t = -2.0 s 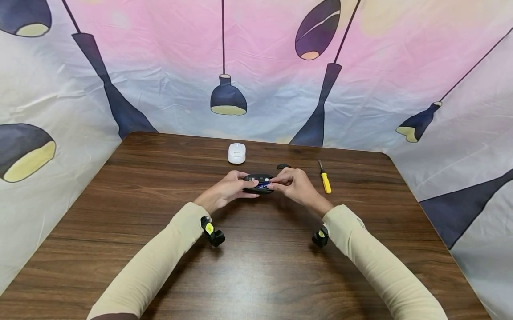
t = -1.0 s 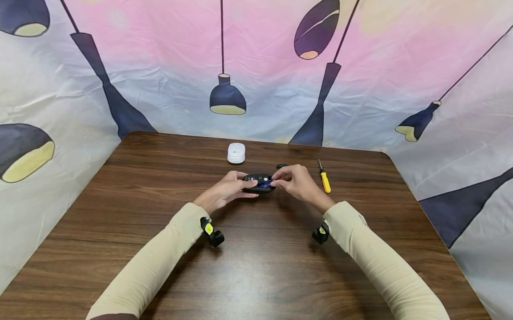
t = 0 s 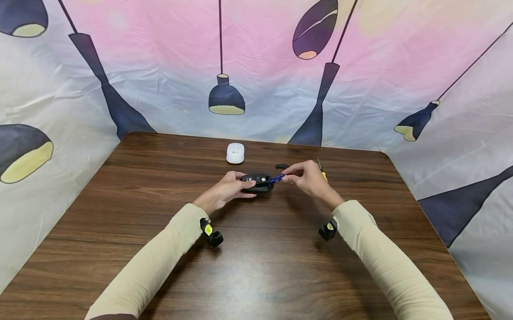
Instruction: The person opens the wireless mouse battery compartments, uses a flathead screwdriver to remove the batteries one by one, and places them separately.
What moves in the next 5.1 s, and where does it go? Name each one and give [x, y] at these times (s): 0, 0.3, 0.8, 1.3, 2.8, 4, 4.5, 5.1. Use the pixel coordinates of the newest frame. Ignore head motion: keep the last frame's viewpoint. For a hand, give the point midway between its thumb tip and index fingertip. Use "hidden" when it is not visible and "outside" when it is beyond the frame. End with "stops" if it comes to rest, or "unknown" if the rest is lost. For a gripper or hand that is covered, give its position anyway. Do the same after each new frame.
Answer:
black wireless mouse: [257, 183] [257, 183] [258, 183] [258, 184] [262, 185] [275, 184] [280, 184] [281, 184]
blue battery: [277, 179] [286, 174] [298, 172] [301, 173] stops
left hand: [247, 182] [247, 182] [248, 182] [249, 183] [252, 182] [264, 180] [269, 180] [269, 179]
right hand: [276, 176] [285, 172] [297, 170] [299, 171] [303, 172] [299, 171] stops

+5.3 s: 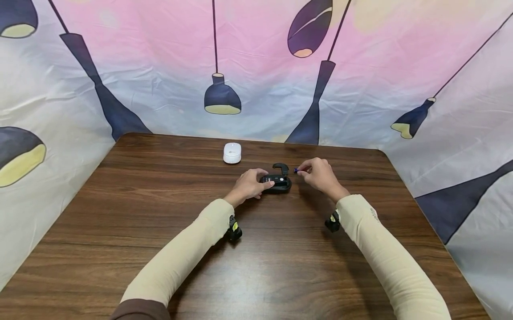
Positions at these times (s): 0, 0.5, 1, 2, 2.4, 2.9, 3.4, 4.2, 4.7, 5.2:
white wireless mouse: [232, 153] [232, 153] [232, 153] [231, 152] [232, 153] [232, 158] [233, 162] [234, 171] [236, 178] [237, 184]
left hand: [265, 178] [255, 176] [237, 173] [220, 157] [222, 159] [222, 163] [222, 168] [224, 173] [227, 181] [229, 190]
right hand: [292, 172] [264, 174] [235, 173] [228, 159] [228, 160] [229, 163] [230, 166] [230, 174] [231, 181] [232, 188]

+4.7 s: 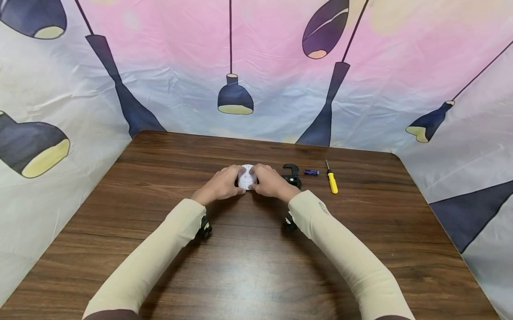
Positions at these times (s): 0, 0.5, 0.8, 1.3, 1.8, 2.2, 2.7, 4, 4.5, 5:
white wireless mouse: [247, 177] [249, 183] [250, 190] [254, 197] [261, 204] [267, 208] [274, 211] [279, 207] [280, 202] [281, 196]
left hand: [238, 180] [240, 189] [242, 192] [245, 200] [251, 209] [257, 214] [264, 215] [271, 210] [270, 203] [271, 198]
right hand: [242, 180] [243, 187] [245, 193] [250, 200] [259, 207] [264, 211] [272, 214] [275, 210] [276, 204] [276, 198]

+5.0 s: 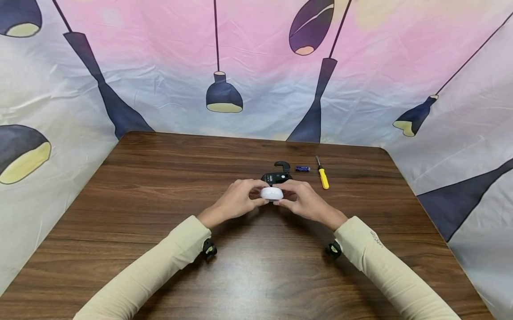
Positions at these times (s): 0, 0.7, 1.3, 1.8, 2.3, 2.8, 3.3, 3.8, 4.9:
left hand: [263, 196] [263, 187] [263, 182] [260, 180] [261, 178] [261, 179] [261, 184] [261, 189] [261, 191]
right hand: [267, 196] [269, 186] [268, 183] [265, 183] [263, 183] [262, 184] [263, 184] [264, 185] [268, 178]

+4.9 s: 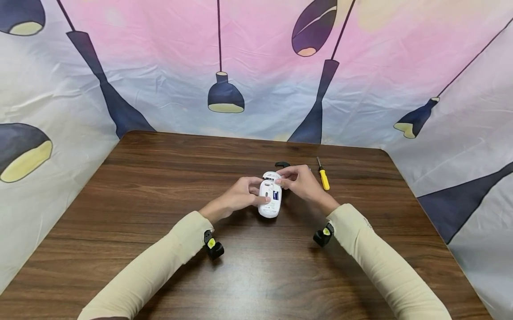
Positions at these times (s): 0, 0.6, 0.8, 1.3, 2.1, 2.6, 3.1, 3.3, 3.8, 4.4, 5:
white wireless mouse: [270, 198] [270, 199] [269, 198] [267, 195] [265, 195] [264, 194] [263, 193] [262, 191] [261, 190] [261, 188] [260, 185]
white battery cover: [273, 176] [281, 169] [287, 169] [298, 188] [302, 191] stops
blue battery: [276, 195] [276, 194] [275, 193] [272, 190] [271, 190] [270, 190] [270, 189] [270, 187] stops
right hand: [269, 178] [277, 169] [284, 170] [294, 189] [298, 191] [298, 189] [302, 180] [309, 173] [317, 182] [322, 185] [325, 172]

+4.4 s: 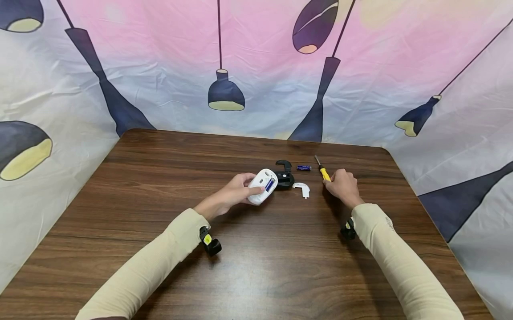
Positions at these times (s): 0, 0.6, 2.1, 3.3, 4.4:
yellow-handled screwdriver: [324, 172] [324, 161] [297, 162] [282, 169] [286, 170]
left hand: [257, 186] [255, 185] [249, 179] stops
right hand: [322, 184] [326, 171] [304, 156] [288, 164] [295, 169]

